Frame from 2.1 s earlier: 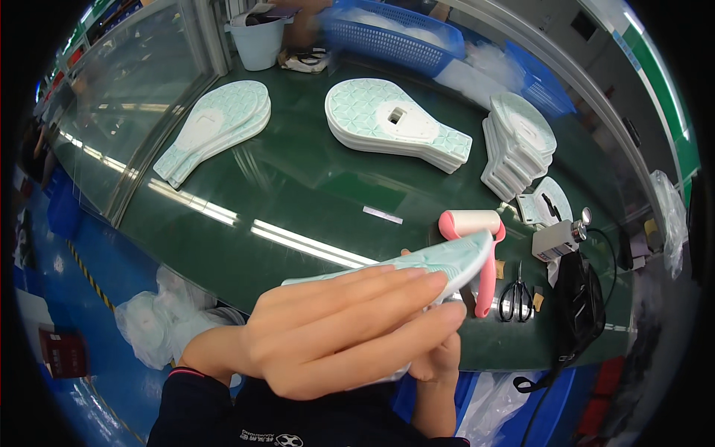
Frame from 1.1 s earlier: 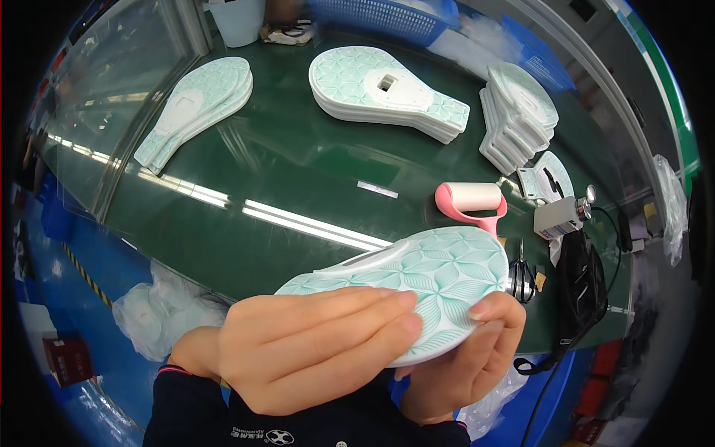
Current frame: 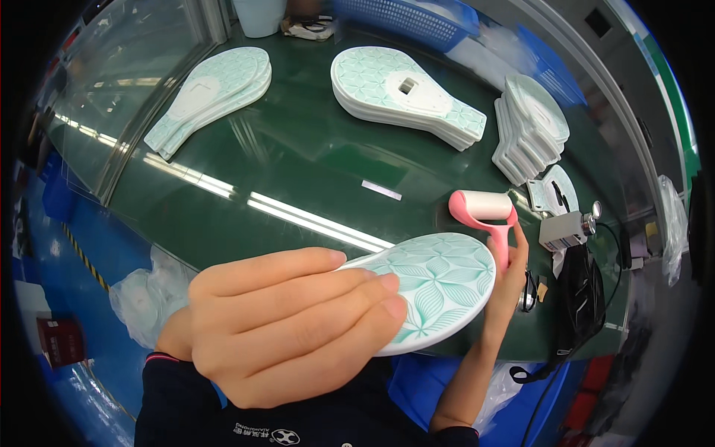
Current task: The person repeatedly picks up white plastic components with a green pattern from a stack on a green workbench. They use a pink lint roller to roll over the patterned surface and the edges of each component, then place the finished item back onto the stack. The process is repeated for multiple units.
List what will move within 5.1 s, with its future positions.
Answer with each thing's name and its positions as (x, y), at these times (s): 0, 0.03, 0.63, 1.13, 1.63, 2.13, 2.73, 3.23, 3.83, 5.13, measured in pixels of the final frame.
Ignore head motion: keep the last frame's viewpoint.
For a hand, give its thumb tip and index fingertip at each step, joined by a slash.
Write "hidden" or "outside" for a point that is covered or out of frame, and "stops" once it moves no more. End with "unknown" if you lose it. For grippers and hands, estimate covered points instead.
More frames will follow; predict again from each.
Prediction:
white plastic panel with green leaf pattern: (408, 291) (404, 287) (397, 269) (371, 310) (385, 319) (375, 293) (388, 331) (377, 137) (414, 82) (402, 79)
pink lint roller: (487, 218) (488, 219) (492, 278) (542, 312) (545, 348) (502, 267) (495, 214) (517, 208) stops
left hand: (371, 323)/(382, 296) (373, 327)/(379, 296) (355, 290)/(367, 271) (345, 319)/(352, 308) (346, 325)/(356, 315) (303, 305)/(322, 303) (302, 341)/(322, 339) (214, 59)/(230, 40) (354, 73)/(332, 52) (236, 90)/(232, 82)
right hand: (498, 244)/(522, 227) (500, 243)/(523, 228) (515, 317)/(541, 295) (542, 320)/(594, 319) (518, 349)/(565, 335) (512, 289)/(533, 251) (501, 265)/(529, 226) (385, 314)/(380, 271) (475, 117)/(494, 119) (442, 227)/(448, 184)

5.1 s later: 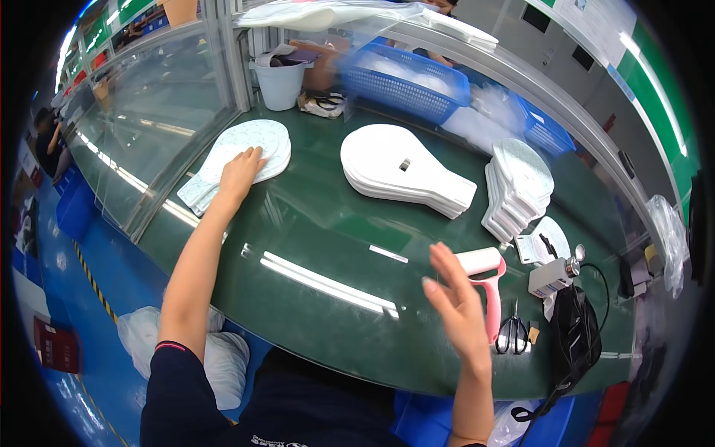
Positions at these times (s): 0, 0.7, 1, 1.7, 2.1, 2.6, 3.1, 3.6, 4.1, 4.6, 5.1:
white plastic panel with green leaf pattern: (229, 159) (391, 281) (435, 293) (445, 302) (446, 307) (443, 303) (443, 299) (462, 301) (424, 292) (399, 298) (390, 304)
small tan square scraper: (479, 308) (479, 308) (479, 308) (479, 308) (479, 308) (479, 308) (479, 308) (479, 308) (479, 308) (477, 325) (473, 344)
left hand: (262, 161)/(259, 153) (367, 338)/(374, 312) (362, 317)/(360, 255) (342, 327)/(361, 310) (345, 328)/(363, 311) (334, 322)/(352, 299) (384, 334)/(379, 270) (261, 356)/(278, 329) (358, 316)/(352, 265) (332, 316)/(329, 269) (341, 326)/(340, 277)
right hand: (431, 286)/(437, 252) (387, 364)/(406, 283) (496, 341)/(457, 304) (469, 359)/(545, 333) (507, 369)/(536, 337) (515, 368)/(533, 334) (516, 368)/(510, 326) (526, 361)/(519, 322) (479, 320)/(445, 313) (500, 307)/(508, 304) (502, 306)/(508, 303)

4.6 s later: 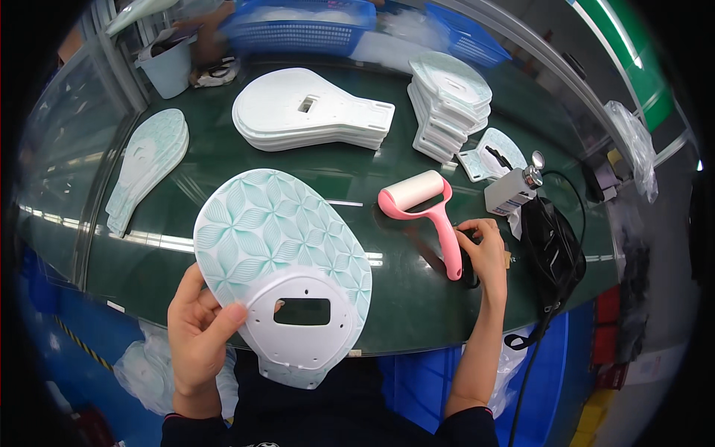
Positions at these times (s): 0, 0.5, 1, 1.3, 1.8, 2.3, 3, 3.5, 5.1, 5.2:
white plastic panel with green leaf pattern: (286, 274) (284, 285) (314, 286) (311, 283) (325, 285) (292, 283) (297, 276) (272, 261) (358, 283) (355, 283)
pink lint roller: (420, 205) (420, 205) (420, 205) (420, 205) (420, 205) (420, 205) (458, 183) (438, 277) (410, 186) (410, 186)
small tan square scraper: (422, 281) (419, 304) (415, 337) (380, 385) (382, 382) (468, 303) (461, 232) stops
left hand: (238, 308)/(225, 252) (249, 318)/(236, 259) (287, 352)/(272, 320) (285, 363)/(261, 331) (298, 364)/(273, 336) (261, 358)/(243, 324) (247, 346)/(252, 317) (231, 324)/(245, 295) (284, 363)/(228, 296) (281, 366)/(223, 299)
right hand: (457, 235)/(466, 230) (459, 233)/(466, 228) (392, 348)/(436, 308) (329, 362)/(371, 350) (329, 351)/(370, 349) (473, 284)/(483, 284) (490, 239)/(486, 229) (506, 322)/(503, 290) (512, 316)/(475, 265) (490, 344)/(481, 283)

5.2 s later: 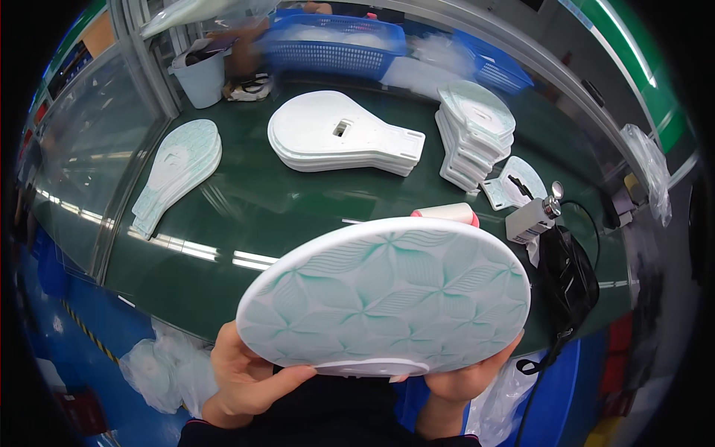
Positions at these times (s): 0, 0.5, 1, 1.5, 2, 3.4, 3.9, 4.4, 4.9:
white plastic panel with green leaf pattern: (385, 304) (380, 307) (369, 326) (318, 343) (291, 323) (312, 332) (307, 344) (334, 368) (328, 371)
pink lint roller: (447, 213) (447, 213) (447, 213) (480, 212) (411, 301) (414, 237) stops
small tan square scraper: (481, 258) (481, 258) (481, 258) (481, 258) hidden (478, 256) (494, 284) (416, 385) (412, 396)
left hand: (309, 377)/(261, 312) (307, 382)/(257, 316) (288, 338)/(319, 285) (251, 362)/(305, 308) (248, 331)/(293, 286) (200, 331)/(240, 296) (241, 351)/(292, 315) (268, 397)/(336, 348) (264, 398)/(344, 352)
right hand: (503, 365)/(498, 308) (503, 344)/(488, 293) (499, 321)/(460, 287) (516, 263)/(502, 263) (489, 372)/(504, 315) (481, 258)/(494, 251) (511, 273)/(526, 260) (392, 389)/(424, 358) (369, 380)/(406, 365)

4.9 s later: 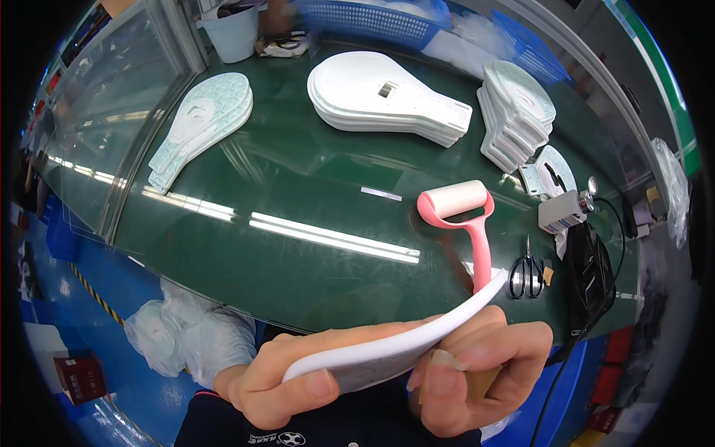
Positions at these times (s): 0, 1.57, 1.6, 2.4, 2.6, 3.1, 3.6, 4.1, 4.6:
white plastic panel with green leaf pattern: (391, 351) (393, 346) (392, 347) (392, 348) (391, 345) (391, 336) (390, 335) (367, 332) (359, 328)
pink lint roller: (459, 210) (459, 210) (459, 210) (459, 210) (459, 210) (459, 210) (459, 210) (498, 194) (465, 279)
small tan square scraper: (478, 380) (474, 372) (476, 372) (480, 366) (480, 363) (498, 288) (503, 239) stops
left hand: (323, 390)/(398, 328) (335, 385)/(403, 324) (334, 384)/(402, 324) (334, 384)/(399, 322) (333, 377)/(393, 320) (321, 355)/(377, 301) (279, 325)/(350, 290) (266, 339)/(341, 289) unknown
right hand: (440, 362)/(480, 345) (438, 352)/(469, 338) (442, 350)/(472, 336) (417, 353)/(465, 335) (419, 352)/(465, 332) (460, 398)/(505, 352) (543, 242)/(541, 226) (524, 237)/(510, 234) (518, 359)/(533, 297)

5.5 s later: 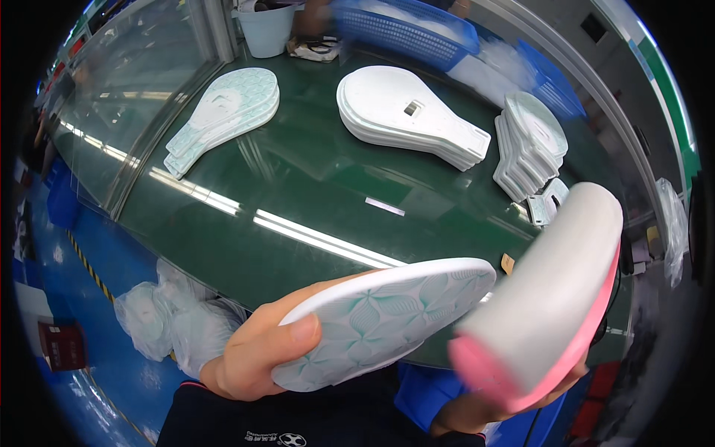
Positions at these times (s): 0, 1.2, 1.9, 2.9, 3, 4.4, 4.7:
white plastic panel with green leaf pattern: (374, 322) (426, 287) (429, 282) (417, 281) (409, 275) (431, 242) (502, 224)
pink lint roller: (545, 299) hidden hidden hidden (522, 219) stops
left hand: (311, 323)/(378, 282) (275, 214)/(390, 196) (323, 329)/(351, 316) (348, 364)/(343, 291) (352, 364)/(341, 289) (362, 372)/(353, 269) (376, 378)/(409, 333)
right hand: (572, 361)/(565, 314) (470, 347)/(443, 320) (457, 360)/(436, 333) (439, 359)/(429, 301) (442, 361)/(424, 315) (543, 315)/(479, 255) (608, 248)/(565, 179)

